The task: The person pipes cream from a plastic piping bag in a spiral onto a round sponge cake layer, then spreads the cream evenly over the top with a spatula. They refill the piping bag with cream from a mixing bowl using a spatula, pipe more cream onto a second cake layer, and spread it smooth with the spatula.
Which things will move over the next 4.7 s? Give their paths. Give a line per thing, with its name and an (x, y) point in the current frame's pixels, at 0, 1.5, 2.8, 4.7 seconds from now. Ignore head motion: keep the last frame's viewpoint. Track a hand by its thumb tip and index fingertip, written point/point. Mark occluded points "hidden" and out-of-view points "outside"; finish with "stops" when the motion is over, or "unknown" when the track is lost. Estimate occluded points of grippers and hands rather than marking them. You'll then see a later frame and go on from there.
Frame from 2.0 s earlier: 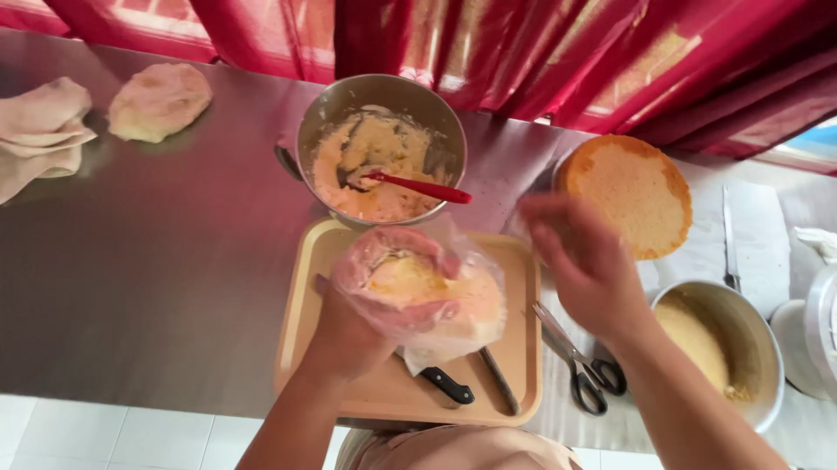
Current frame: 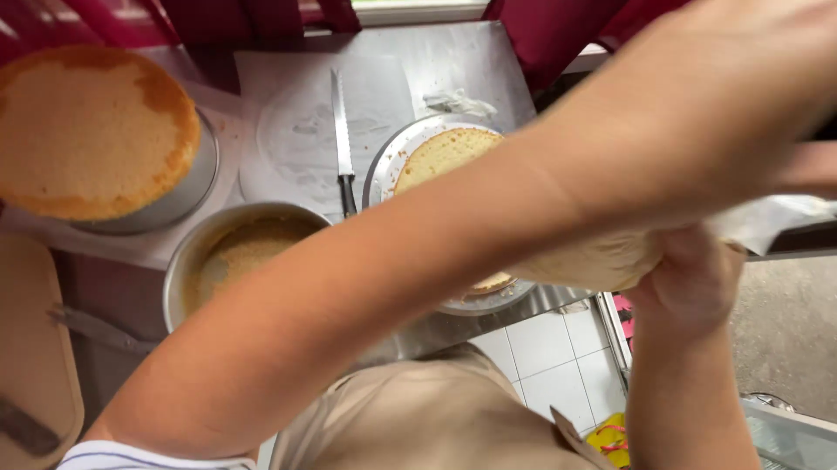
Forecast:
plastic piping bag of cream: (615, 256) (669, 117) (638, 100) hidden
metal turntable with sponge cake layer: (445, 176) (445, 176) (445, 176) (492, 209)
left hand: (833, 183)/(818, 112) (714, 170)/(641, 0) (653, 165)/(661, 110) (397, 201)/(379, 179)
right hand: (679, 209)/(668, 178) (759, 49)/(663, 107) (723, 47)/(662, 55) unknown

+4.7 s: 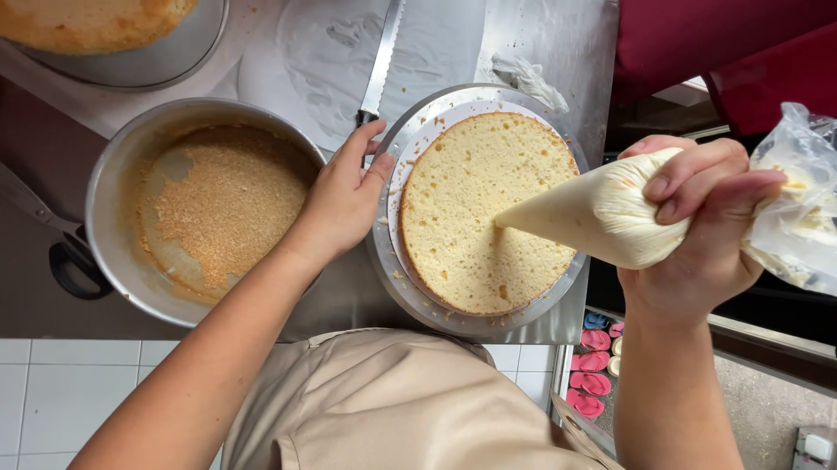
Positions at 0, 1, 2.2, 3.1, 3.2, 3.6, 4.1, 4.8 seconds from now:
plastic piping bag of cream: hidden (628, 197) (625, 175) (625, 277) (607, 273) (670, 242) (675, 273) (637, 283)
metal turntable with sponge cake layer: (484, 211) (486, 213) (488, 210) (491, 206) (490, 207) (522, 208) (522, 208) (486, 205)
left hand: (388, 158)/(380, 123) (383, 181)/(374, 146) (382, 213)/(372, 176) (385, 230)/(370, 189) (386, 233)/(367, 191) (602, 309)/(630, 140) (534, 264)/(502, 129) (386, 214)/(361, 168)

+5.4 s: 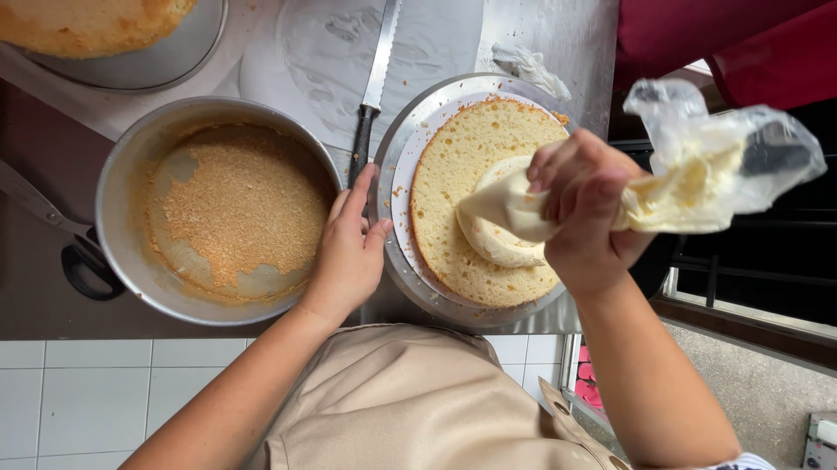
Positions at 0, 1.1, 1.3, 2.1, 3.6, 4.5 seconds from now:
plastic piping bag of cream: (615, 198) (706, 236) (677, 270) outside outside outside
metal turntable with sponge cake layer: (487, 202) (494, 196) (493, 195) (523, 195) stops
left hand: (388, 223)/(371, 166) (389, 227)/(367, 169) (390, 226)/(368, 169) outside outside outside
right hand: (610, 185)/(570, 211) (712, 208)/(683, 247) (684, 247)/(654, 283) (655, 316)/(626, 240) outside outside/(826, 113)

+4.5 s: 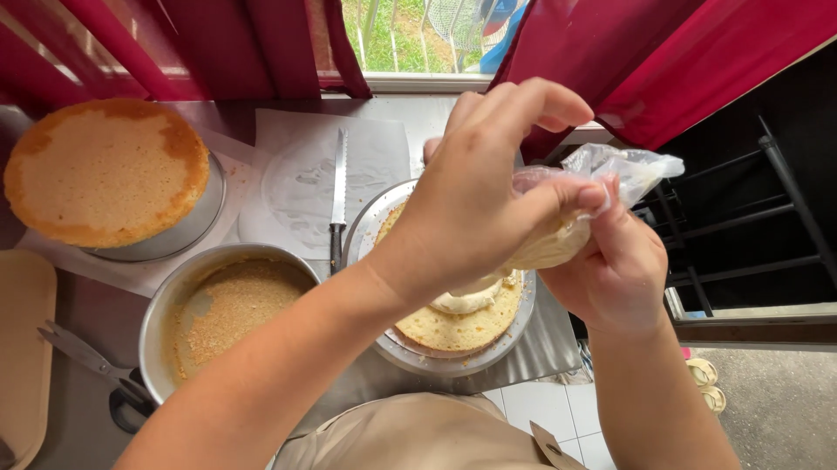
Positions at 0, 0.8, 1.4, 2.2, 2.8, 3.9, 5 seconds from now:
plastic piping bag of cream: (569, 222) (581, 231) (609, 188) (619, 192) (633, 249) (684, 238) (583, 239)
left hand: (594, 191)/(583, 134) (582, 204)/(602, 184) (599, 168)/(620, 159) (621, 205)/(630, 182) (582, 229)/(608, 219) (624, 187)/(634, 189) (338, 296)/(328, 278)
right hand: (609, 182)/(526, 175) (625, 169)/(541, 188) (640, 192)/(569, 207) (607, 225)/(570, 225) (583, 254)/(588, 219) (472, 311)/(473, 299) (572, 242)/(557, 278)

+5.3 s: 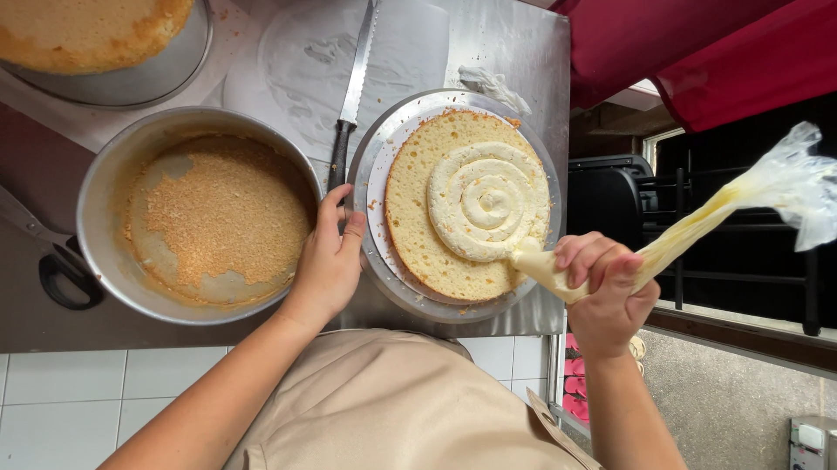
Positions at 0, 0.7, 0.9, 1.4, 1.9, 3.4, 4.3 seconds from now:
plastic piping bag of cream: (654, 255) (562, 199) (525, 158) (476, 80) (481, 52) outside (527, 24)
left hand: (360, 216)/(348, 190) (365, 220)/(354, 194) (362, 219)/(352, 195) (361, 223)/(350, 197) (409, 166)/(363, 89) outside/(582, 11) (385, 103)/(372, 83)
right hand: (636, 263)/(592, 289) (509, 235)/(504, 268) (476, 195)/(475, 219) (444, 82)/(452, 129) (453, 72)/(460, 104) (491, 118)/(474, 105) (514, 60)/(500, 106)

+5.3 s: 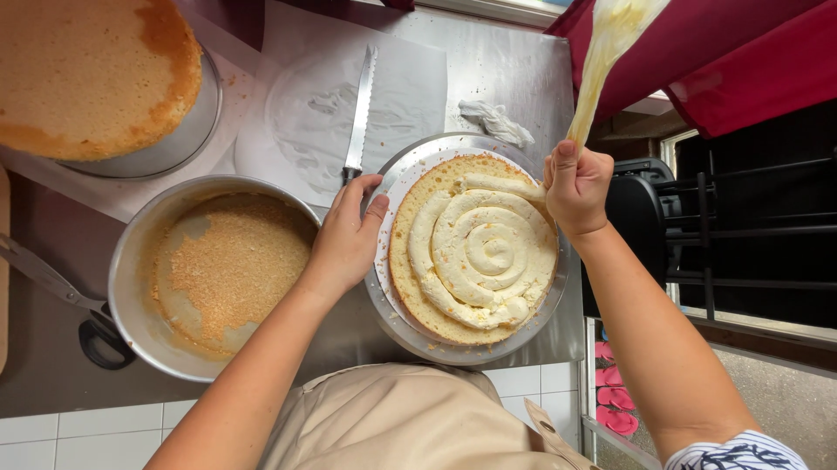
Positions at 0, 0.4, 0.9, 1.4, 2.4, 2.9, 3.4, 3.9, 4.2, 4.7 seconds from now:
plastic piping bag of cream: (586, 104) (588, 112) (612, 110) (631, 29) (526, 81) (518, 81) (518, 71) (497, 61) (255, 13) outside
left hand: (383, 196)/(377, 180) (379, 207)/(374, 189) (541, 167)/(514, 71) (636, 49)/(633, 62) (499, 100)/(521, 116) (482, 108)/(511, 123) (502, 96)/(516, 112) (480, 90)/(494, 96) outside outside
right hand: (563, 144)/(564, 182) (566, 159)/(568, 194) (591, 167)/(568, 188) (528, 167)/(512, 167) (443, 230)/(437, 214) (437, 232)/(439, 218) (437, 229)/(456, 224) (432, 213)/(441, 192) (568, 152)/(541, 142) (337, 277)/(325, 269)

